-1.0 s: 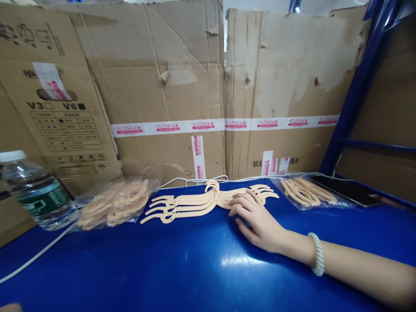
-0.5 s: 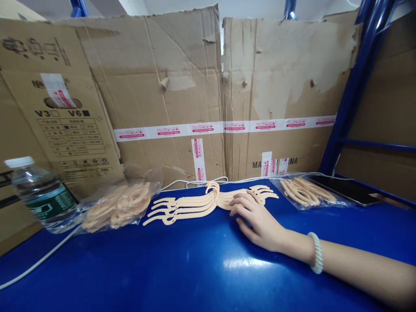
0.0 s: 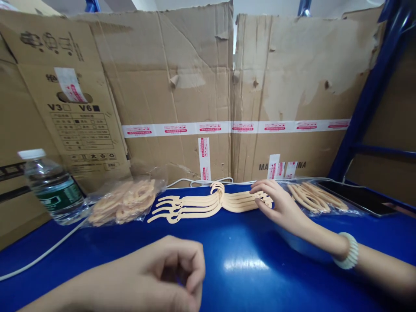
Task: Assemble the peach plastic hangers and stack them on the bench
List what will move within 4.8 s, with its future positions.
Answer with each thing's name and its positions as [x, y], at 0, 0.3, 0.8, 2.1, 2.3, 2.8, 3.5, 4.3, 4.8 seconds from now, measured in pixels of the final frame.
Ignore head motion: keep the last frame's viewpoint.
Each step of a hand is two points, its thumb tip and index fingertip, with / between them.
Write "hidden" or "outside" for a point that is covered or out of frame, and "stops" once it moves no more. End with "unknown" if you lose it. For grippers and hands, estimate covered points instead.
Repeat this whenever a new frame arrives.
peach folding plastic hanger: [221, 205] [221, 205] [221, 205] [233, 199] [236, 195] [237, 194] [242, 186] [233, 192] [229, 202]
right hand: [258, 198]/[251, 197] [263, 209]/[254, 204] [262, 216]/[250, 209] [266, 214]/[270, 218] [268, 212]/[274, 215] [270, 211]/[275, 214] [271, 209]/[276, 211] [265, 217]/[267, 219] [268, 219]/[268, 222]

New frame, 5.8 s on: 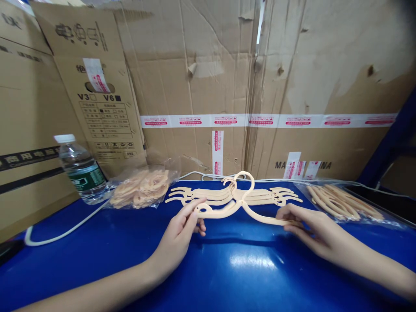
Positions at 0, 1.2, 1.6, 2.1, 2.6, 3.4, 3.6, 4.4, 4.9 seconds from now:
peach folding plastic hanger: [241, 202] [237, 198] [243, 250] [237, 245] [242, 239] [242, 244] [241, 248] [234, 244] [234, 243]
left hand: [202, 210]/[206, 204] [203, 209]/[205, 203] [214, 213]/[210, 209] [220, 225]/[211, 216] [228, 247]/[230, 224] [230, 262]/[236, 222] [227, 270]/[234, 225] [225, 264]/[224, 251] [222, 265]/[226, 246]
right hand: [286, 224]/[281, 226] [285, 213]/[278, 196] [279, 217]/[271, 207] [268, 273]/[245, 245] [273, 270]/[249, 241] [270, 277]/[247, 246] [269, 281]/[243, 243] stops

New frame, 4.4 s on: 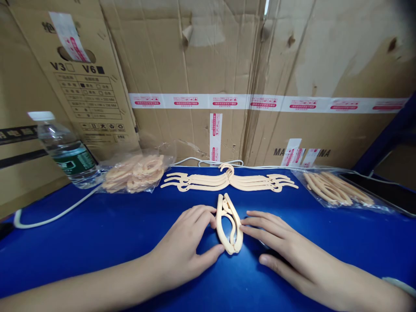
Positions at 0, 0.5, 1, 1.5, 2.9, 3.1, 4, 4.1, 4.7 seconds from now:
left hand: [220, 245]/[219, 233] [217, 246]/[221, 229] [217, 245]/[222, 222] [217, 245]/[223, 218] [195, 229]/[207, 216] [195, 229]/[206, 216] [196, 228]/[206, 216] [197, 228]/[206, 216] [202, 218]/[204, 228]
right hand: [260, 257]/[237, 228] [259, 260]/[237, 226] [259, 262]/[237, 227] [260, 263]/[236, 226] [262, 244]/[244, 217] [262, 243]/[244, 216] [269, 210]/[262, 187] [268, 210]/[262, 186] [273, 203]/[265, 192]

